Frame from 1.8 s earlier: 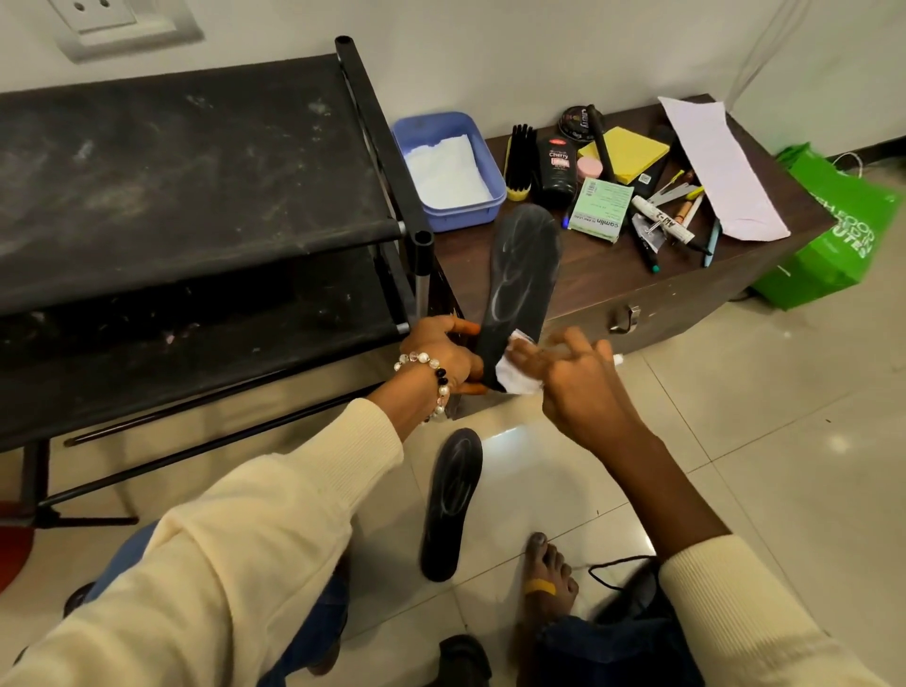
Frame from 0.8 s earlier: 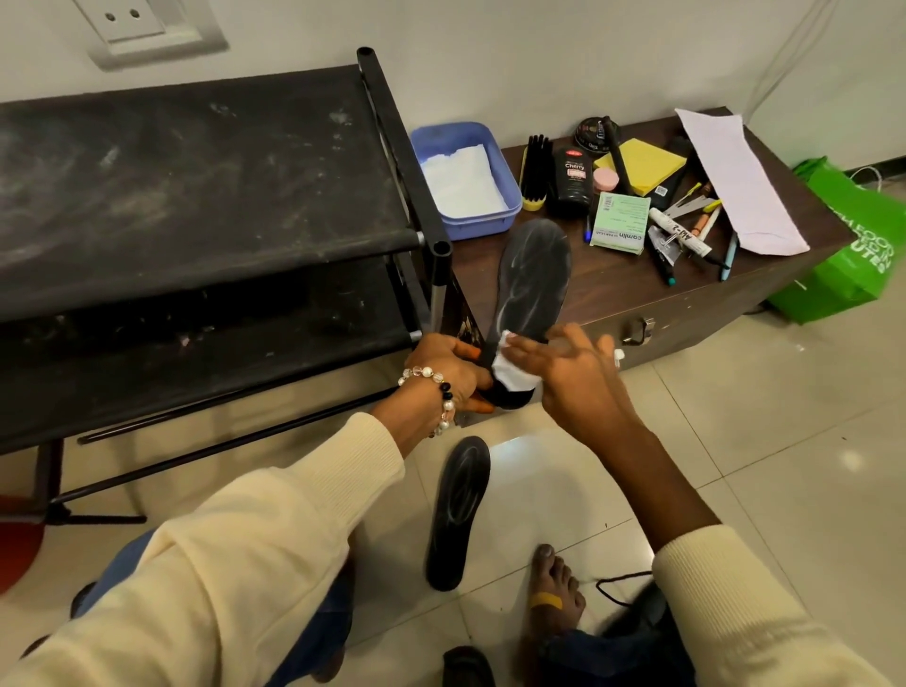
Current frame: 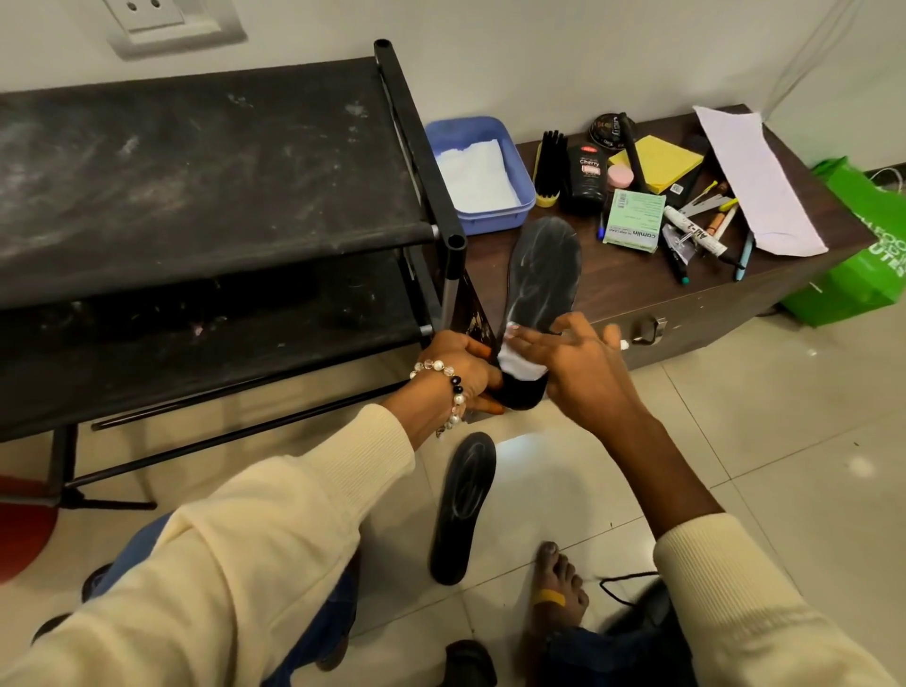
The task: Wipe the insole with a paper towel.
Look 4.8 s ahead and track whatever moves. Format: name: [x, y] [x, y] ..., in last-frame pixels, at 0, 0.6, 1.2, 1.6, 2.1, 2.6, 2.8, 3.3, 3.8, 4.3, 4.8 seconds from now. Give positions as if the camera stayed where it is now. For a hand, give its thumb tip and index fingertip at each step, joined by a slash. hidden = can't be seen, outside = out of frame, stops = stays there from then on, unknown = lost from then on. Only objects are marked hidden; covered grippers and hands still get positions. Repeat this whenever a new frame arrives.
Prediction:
black insole: [538, 312] [536, 310] [530, 314] [530, 312] [526, 326] [526, 326] [527, 318] [524, 327] [524, 328] [526, 319] [525, 331]
white paper towel: [518, 363] [523, 364] [537, 385] [532, 350] [546, 352] [554, 349] [508, 350] [544, 346] [554, 342] [512, 351] [580, 338]
left hand: [499, 384]/[502, 361] [504, 387]/[504, 361] [511, 372]/[502, 372] [510, 379]/[503, 379] [511, 381]/[503, 380] [512, 381]/[505, 381] [507, 385]/[500, 383] [512, 384]/[504, 382] [512, 385]/[505, 384] [511, 389]/[505, 384] [525, 373]/[505, 384]
right hand: [531, 363]/[511, 321] [536, 371]/[520, 322] [557, 383]/[521, 348] [553, 361]/[533, 321] [562, 367]/[553, 314] [573, 359]/[566, 307] [515, 373]/[500, 323] [559, 359]/[550, 305] [580, 354]/[564, 300] [520, 369]/[492, 328] [581, 319]/[582, 323]

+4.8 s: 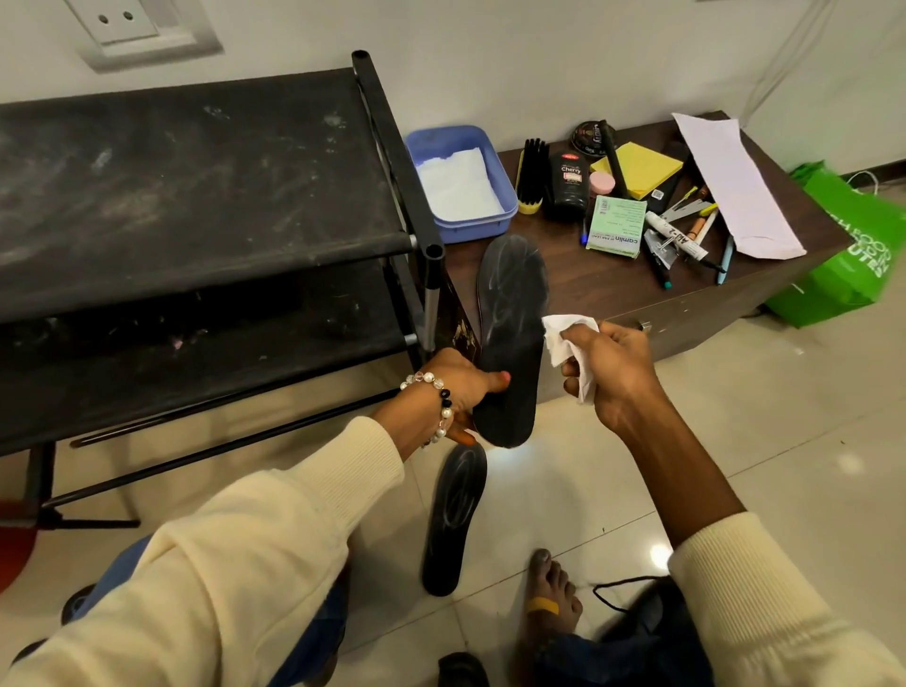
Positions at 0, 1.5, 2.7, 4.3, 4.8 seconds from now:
white paper towel: [565, 344] [493, 358] [537, 351] [499, 374] [501, 386]
left hand: [510, 381]/[492, 392] [500, 402]/[490, 403] [504, 401]/[488, 401] [474, 386]/[487, 388] [473, 385]/[492, 380]
right hand: [565, 326]/[567, 329] [511, 393]/[489, 359] [559, 366]/[539, 319] [526, 382]/[491, 357] [527, 372]/[500, 358]

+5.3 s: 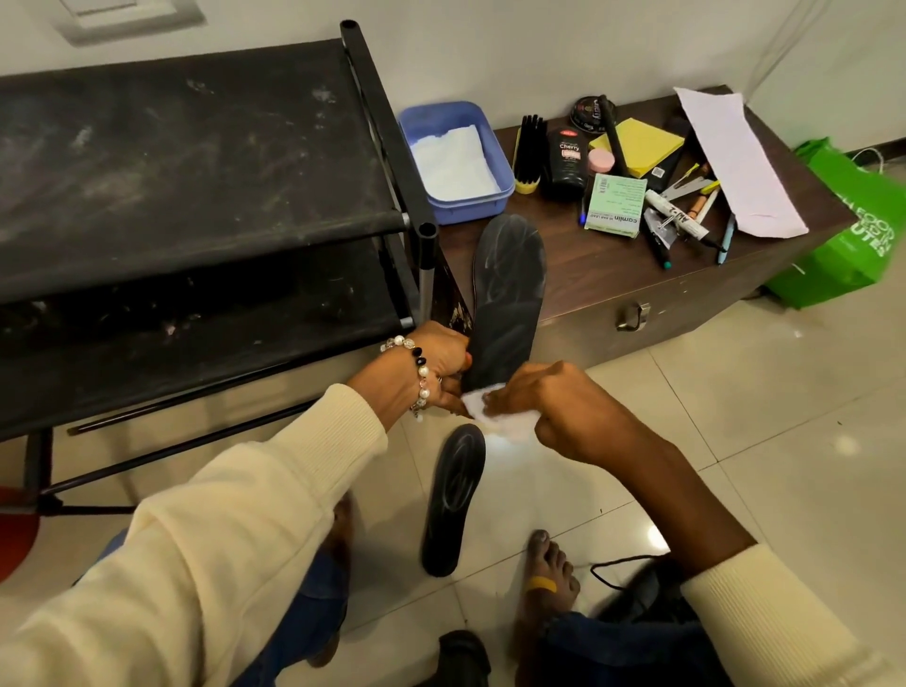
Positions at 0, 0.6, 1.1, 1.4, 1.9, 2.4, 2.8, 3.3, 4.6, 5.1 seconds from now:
black insole: [503, 316] [501, 320] [500, 331] [499, 329] [495, 330] [530, 303] [522, 294] [519, 295] [516, 294] [514, 289]
white paper towel: [495, 414] [585, 349] [545, 334] [539, 353] [554, 345] [579, 312] [557, 314] [548, 321] [580, 304] [549, 279]
left hand: [466, 365]/[484, 364] [527, 356]/[462, 344] [518, 387]/[461, 314] [495, 383]/[466, 294] [487, 378]/[467, 287] [515, 352]/[491, 286] [491, 360]/[496, 333] [510, 376]/[506, 339] [505, 355]/[515, 299] [504, 341]/[518, 296]
right hand: [526, 411]/[481, 399] [573, 298]/[589, 306] [550, 335]/[538, 299] [569, 351]/[531, 331] [545, 325]/[551, 320] [599, 320]/[579, 286] [571, 319]/[558, 286] [563, 319]/[550, 288] [575, 282]/[567, 266] [560, 280]/[553, 263]

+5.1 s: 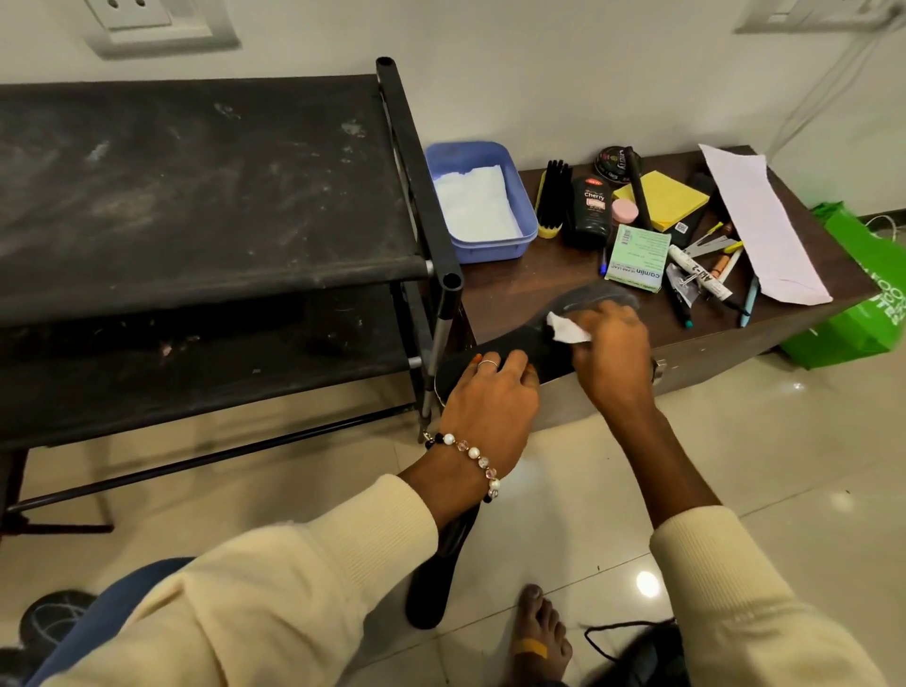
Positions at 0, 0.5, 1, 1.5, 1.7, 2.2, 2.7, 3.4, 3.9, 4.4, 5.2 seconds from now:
black insole: [531, 340] [521, 339] [517, 337] [515, 337] [528, 340] [525, 339] [528, 334] [539, 347] [525, 364] [522, 336] [551, 343]
white paper towel: [566, 330] [540, 347] [537, 343] [536, 337] [551, 327] [547, 360] [546, 376] [572, 373] [524, 331] [534, 377] [669, 370]
left hand: [517, 394]/[534, 347] [513, 397]/[526, 362] [510, 402]/[521, 377] [508, 391]/[521, 367] [511, 388]/[526, 357] [513, 386]/[524, 359] [516, 378]/[529, 359] [508, 381]/[522, 361] [511, 393]/[508, 364] [508, 393]/[507, 361] [545, 365]/[536, 335]
right hand: [578, 332]/[571, 313] [568, 347]/[549, 340] [564, 344]/[539, 329] [564, 332]/[543, 319] [580, 326]/[564, 318] [574, 367]/[556, 352] [561, 380]/[543, 337] [589, 386]/[579, 352] [545, 356]/[525, 342] [556, 372]/[526, 356] [650, 316]/[658, 338]

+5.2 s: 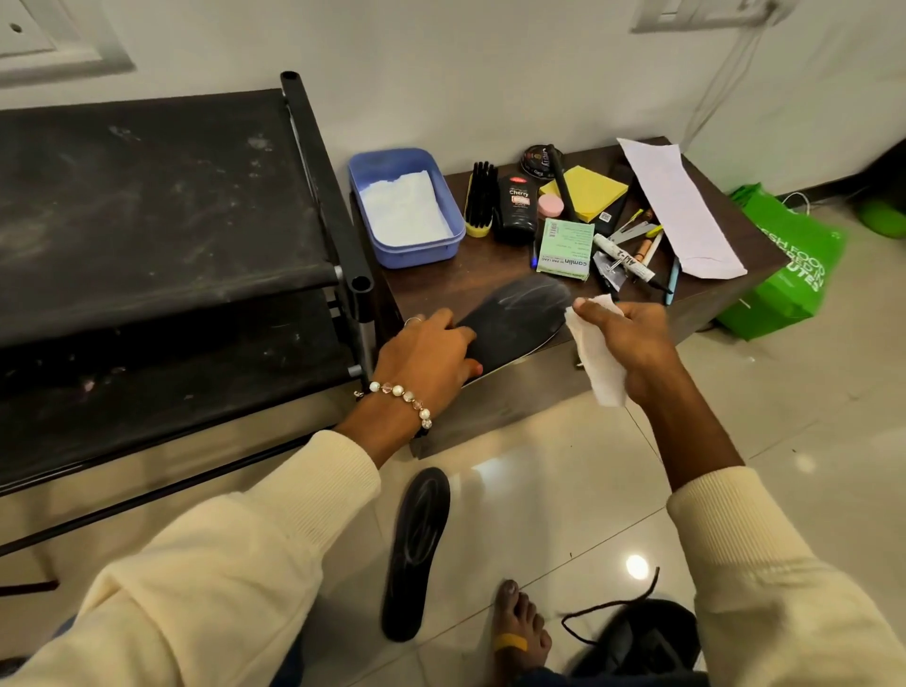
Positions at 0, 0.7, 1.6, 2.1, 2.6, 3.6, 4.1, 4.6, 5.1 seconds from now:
white paper towel: [597, 351] [559, 337] [540, 333] [525, 324] [498, 322] [487, 317] [502, 317] [527, 327] [523, 341]
left hand: [480, 359]/[472, 332] [485, 381]/[481, 337] [473, 387]/[482, 331] [474, 384]/[479, 332] [469, 390]/[475, 338] stops
right hand: [575, 302]/[585, 322] [578, 351]/[566, 329] [560, 333]/[547, 322] [550, 324]/[536, 319] [519, 324]/[512, 314] [506, 323]/[501, 305] [516, 314]/[509, 298] [544, 326]/[535, 298] [536, 332]/[533, 318]

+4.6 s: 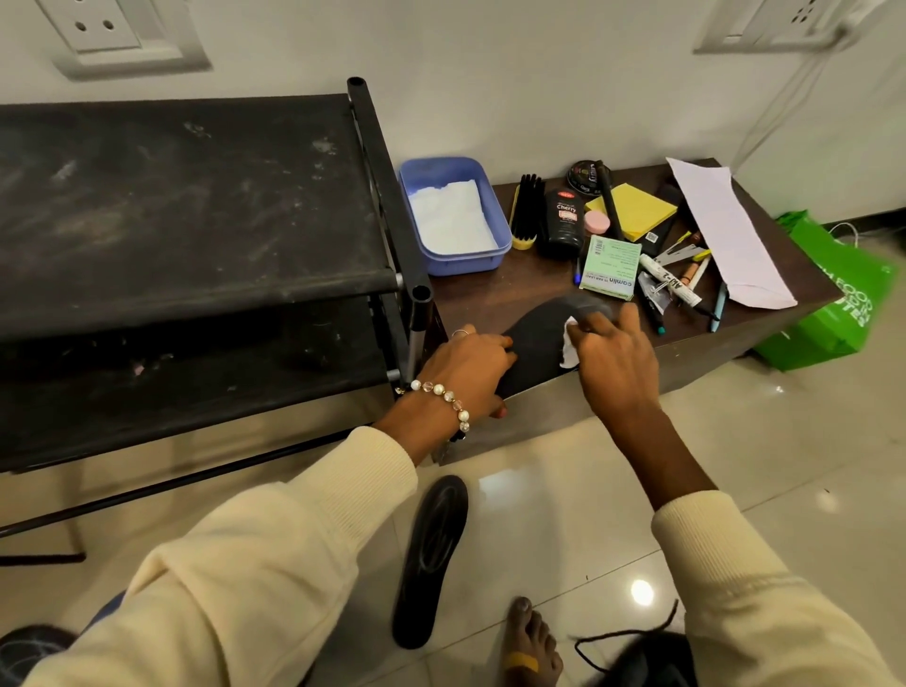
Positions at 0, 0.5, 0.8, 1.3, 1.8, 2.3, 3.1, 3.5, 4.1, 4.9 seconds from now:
white paper towel: [569, 344] [564, 358] [571, 360] [583, 367] [573, 387] [621, 329] [576, 329] [564, 328] [593, 308] [536, 308]
left hand: [507, 404]/[514, 348] [505, 404]/[513, 347] [504, 406]/[512, 355] [515, 399]/[510, 356] [526, 389]/[522, 342] [528, 383]/[532, 327] [526, 385]/[531, 332] stops
right hand: [587, 345]/[579, 315] [579, 351]/[576, 336] [589, 349]/[576, 332] [601, 365]/[589, 339] [589, 376]/[570, 345] [633, 331]/[631, 305] [594, 348]/[583, 317] [580, 336]/[562, 327] [602, 314]/[596, 308] [541, 315]/[529, 300]

